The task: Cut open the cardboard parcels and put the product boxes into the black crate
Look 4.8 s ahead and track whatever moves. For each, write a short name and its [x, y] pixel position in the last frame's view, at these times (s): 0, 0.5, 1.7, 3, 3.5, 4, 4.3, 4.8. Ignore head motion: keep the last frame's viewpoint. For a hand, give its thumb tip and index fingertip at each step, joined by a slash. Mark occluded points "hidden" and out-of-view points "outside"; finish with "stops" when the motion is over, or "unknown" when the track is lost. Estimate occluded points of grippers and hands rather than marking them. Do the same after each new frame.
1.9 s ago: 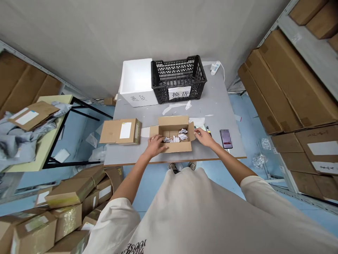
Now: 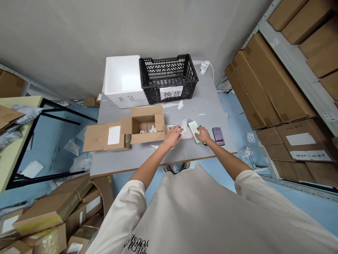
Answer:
green and white product box: [195, 131] [195, 131] [192, 132] [190, 132] [188, 130] [188, 131] stops
left hand: [180, 135]/[184, 130] [188, 136]/[187, 133] [192, 137]/[186, 129] [189, 138]/[185, 127] [187, 138]/[183, 126] [189, 137]/[184, 124] [189, 138]/[182, 122] [187, 139]/[186, 127]

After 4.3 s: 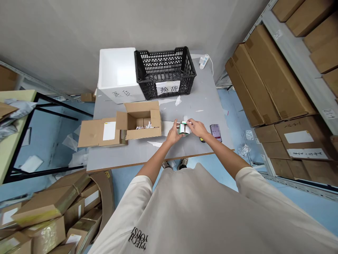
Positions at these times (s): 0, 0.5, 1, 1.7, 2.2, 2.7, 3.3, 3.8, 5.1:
mint green bottle: hidden hidden hidden hidden hidden [185, 125] [185, 113] [177, 115] [179, 112]
left hand: [185, 135]/[177, 118] [183, 136]/[182, 123] [183, 136]/[185, 127] [181, 137]/[179, 133] [181, 135]/[180, 130] [184, 135]/[181, 120] [187, 124]/[181, 111] [179, 120]/[177, 116] [180, 114]/[175, 110]
right hand: [187, 123]/[187, 122] [184, 127]/[182, 123] [190, 126]/[186, 121] [184, 130]/[184, 129] [182, 130]/[180, 126] [189, 121]/[189, 114] [192, 104]/[196, 96] [186, 114]/[186, 109] [181, 122]/[184, 111]

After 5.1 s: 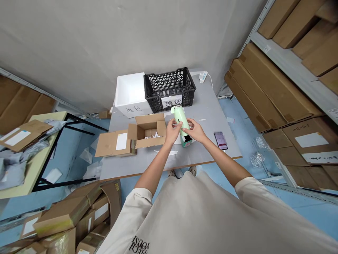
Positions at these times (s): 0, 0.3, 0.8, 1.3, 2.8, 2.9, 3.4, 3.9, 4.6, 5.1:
mint green bottle: [181, 121] [181, 121] [181, 120] [182, 121] [184, 121] [183, 121] [182, 120] [185, 126] [185, 125] [188, 126]
left hand: [182, 122]/[177, 119] [178, 121]/[178, 119] [181, 121]/[179, 118] [179, 121]/[179, 118] [180, 119]/[179, 121] [179, 119]/[179, 121] [185, 125]/[180, 118] [184, 129]/[181, 119] [188, 131]/[184, 121] [191, 133]/[188, 122]
right hand: [183, 129]/[185, 119] [186, 125]/[184, 121] [184, 126]/[185, 121] [186, 126]/[182, 123] [189, 120]/[189, 121] [189, 119]/[189, 121] [188, 125]/[186, 119] [189, 127]/[187, 120] [191, 124]/[189, 112] [189, 128]/[189, 114]

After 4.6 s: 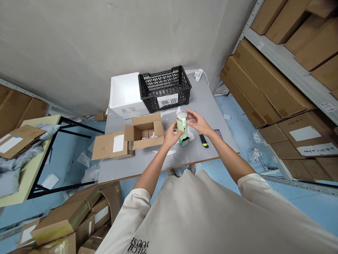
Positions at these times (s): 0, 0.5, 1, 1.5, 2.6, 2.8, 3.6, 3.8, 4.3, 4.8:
mint green bottle: [182, 124] [185, 125] [191, 121] [188, 123] [186, 130] [184, 130] [183, 134] [184, 135] hidden hidden
left hand: [185, 130]/[180, 121] [188, 132]/[184, 121] [181, 137]/[182, 131] [181, 141]/[181, 136] [180, 141]/[179, 138] [180, 141]/[180, 138] [180, 141]/[180, 137] [180, 140]/[180, 137] [182, 140]/[182, 136] [182, 141]/[183, 137]
right hand: [187, 123]/[185, 111] [186, 127]/[185, 113] [191, 121]/[194, 110] [190, 122]/[192, 111] [187, 129]/[189, 120] [185, 132]/[185, 122] [184, 139]/[184, 132] [184, 139]/[184, 130] [189, 135]/[187, 135] [188, 135]/[186, 128]

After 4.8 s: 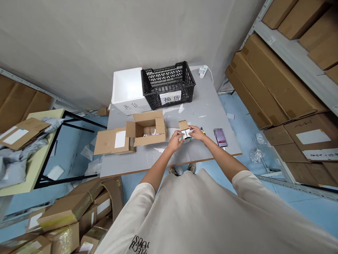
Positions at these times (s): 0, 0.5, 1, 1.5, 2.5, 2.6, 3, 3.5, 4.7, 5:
green and white product box: [186, 134] [185, 135] [186, 135] [186, 134] [188, 136] [188, 134] [184, 120] [160, 82] [153, 89] [153, 89]
left hand: [183, 140]/[185, 135] [183, 139]/[181, 132] [183, 139]/[183, 135] [184, 139]/[184, 135] [187, 140]/[186, 134] [188, 138]/[186, 131] [184, 124]/[182, 116] [153, 89]/[151, 78] [149, 103]/[151, 99] [164, 109]/[166, 105]
right hand: [190, 134]/[188, 127] [191, 135]/[188, 131] [190, 137]/[187, 133] [191, 137]/[187, 134] [192, 140]/[189, 134] [192, 137]/[190, 131] [186, 125]/[186, 116] [161, 87]/[157, 78] [156, 94]/[156, 93] [173, 102]/[171, 100]

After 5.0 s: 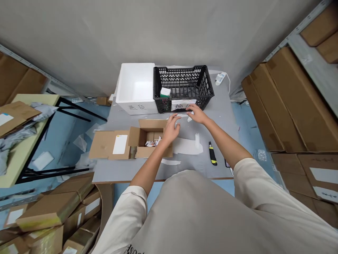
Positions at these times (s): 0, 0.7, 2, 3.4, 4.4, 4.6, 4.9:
open cardboard parcel with paper filler: [152, 138] [152, 138] [152, 138] [156, 139] [155, 134] [142, 133] [103, 141]
small translucent plastic wrap: [198, 140] [197, 140] [160, 147] [108, 174] stops
left hand: [178, 124]/[182, 119] [193, 154]/[195, 149] [161, 148]/[163, 139] [144, 159]/[144, 141] [140, 150]/[134, 142] [125, 155]/[118, 147] [86, 172]/[76, 165]
right hand: [187, 114]/[185, 111] [199, 151]/[197, 145] [166, 139]/[163, 139] [171, 140]/[172, 135] [174, 141]/[175, 132] [164, 138]/[164, 127] [130, 142]/[129, 129]

